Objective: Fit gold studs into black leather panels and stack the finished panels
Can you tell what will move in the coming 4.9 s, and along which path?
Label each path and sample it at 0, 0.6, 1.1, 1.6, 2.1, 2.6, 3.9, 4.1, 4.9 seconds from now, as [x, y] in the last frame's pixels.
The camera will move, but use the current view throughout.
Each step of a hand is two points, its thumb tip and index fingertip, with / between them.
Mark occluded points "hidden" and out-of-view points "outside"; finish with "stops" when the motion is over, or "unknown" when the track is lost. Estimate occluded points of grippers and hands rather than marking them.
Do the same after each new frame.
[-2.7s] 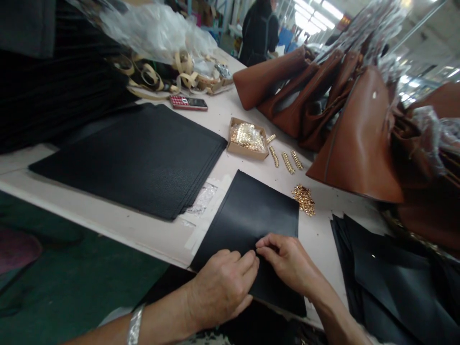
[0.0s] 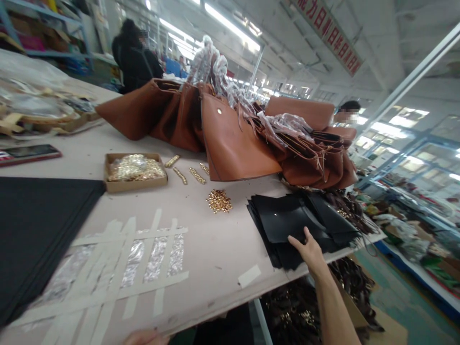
black leather panel: [287, 218] [290, 218] [278, 229] stops
black leather panel: [32, 235] [32, 235] [32, 235] [32, 235] [32, 235] outside hidden hidden hidden
gold stud: [276, 214] [272, 213] [277, 223] stops
right hand: [291, 236]/[306, 227] [298, 238]/[295, 233] [269, 265]/[268, 256] outside outside outside outside unknown

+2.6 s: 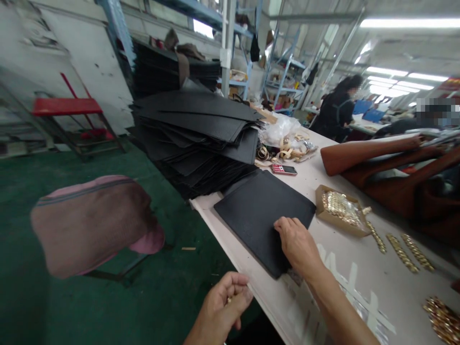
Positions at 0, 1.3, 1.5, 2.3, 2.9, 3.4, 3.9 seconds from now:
black leather panel: [264, 216] [271, 290] hidden hidden outside outside [373, 335]
left hand: [251, 285]/[251, 285] [263, 319]/[261, 299] unknown
right hand: [280, 225]/[277, 231] [289, 301]/[300, 294] unknown

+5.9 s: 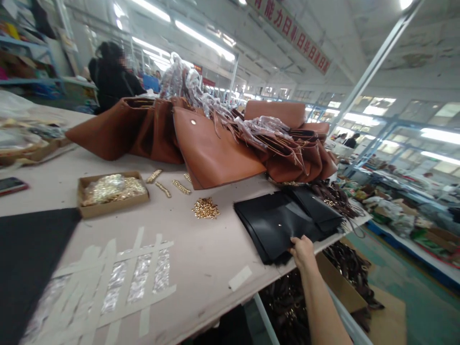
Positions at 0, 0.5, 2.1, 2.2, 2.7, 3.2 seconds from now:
black leather panel: [277, 223] [275, 220] [279, 218] [284, 218] [283, 215] [278, 212]
stack of black leather panels: [275, 234] [275, 234] [274, 227] [278, 227] [278, 223] [274, 221]
gold stud: [280, 227] [278, 223] [280, 224] [282, 222] [281, 219] [279, 216]
right hand: [291, 228]/[292, 229] [307, 241]/[312, 241] [310, 237]/[313, 234] [309, 237]/[311, 234] [306, 241]/[309, 238] [308, 241]/[309, 243]

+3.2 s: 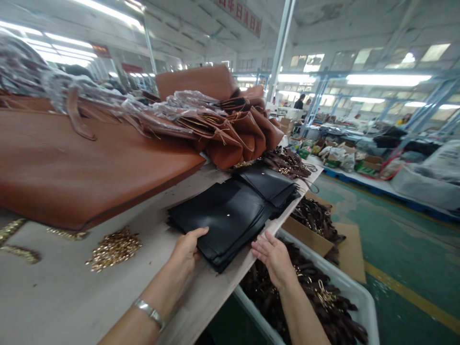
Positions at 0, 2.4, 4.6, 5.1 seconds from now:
black leather panel: [218, 215] [262, 180] hidden hidden
stack of black leather panels: [219, 225] [262, 189] hidden hidden
left hand: [206, 227]/[206, 231] [184, 255]/[193, 251] unknown
right hand: [256, 237]/[263, 233] [297, 177]/[297, 179] unknown

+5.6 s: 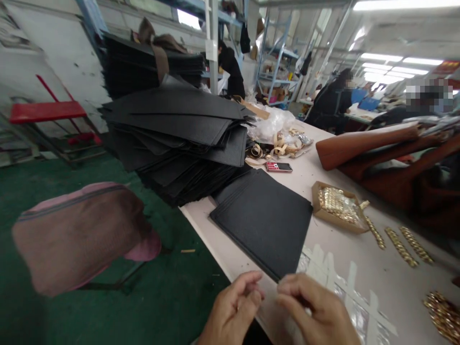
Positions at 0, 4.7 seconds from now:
black leather panel: [266, 218] outside
left hand: [257, 293]/[263, 278] outside

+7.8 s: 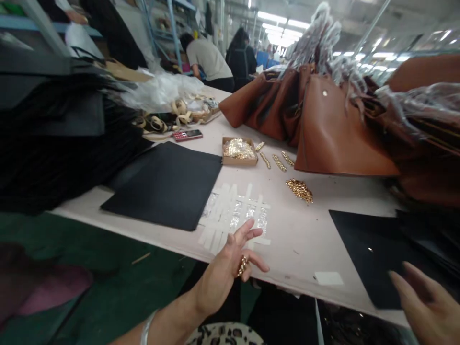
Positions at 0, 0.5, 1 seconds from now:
left hand: [230, 228]/[255, 219] [214, 264]/[229, 221] [142, 234]/[184, 218]

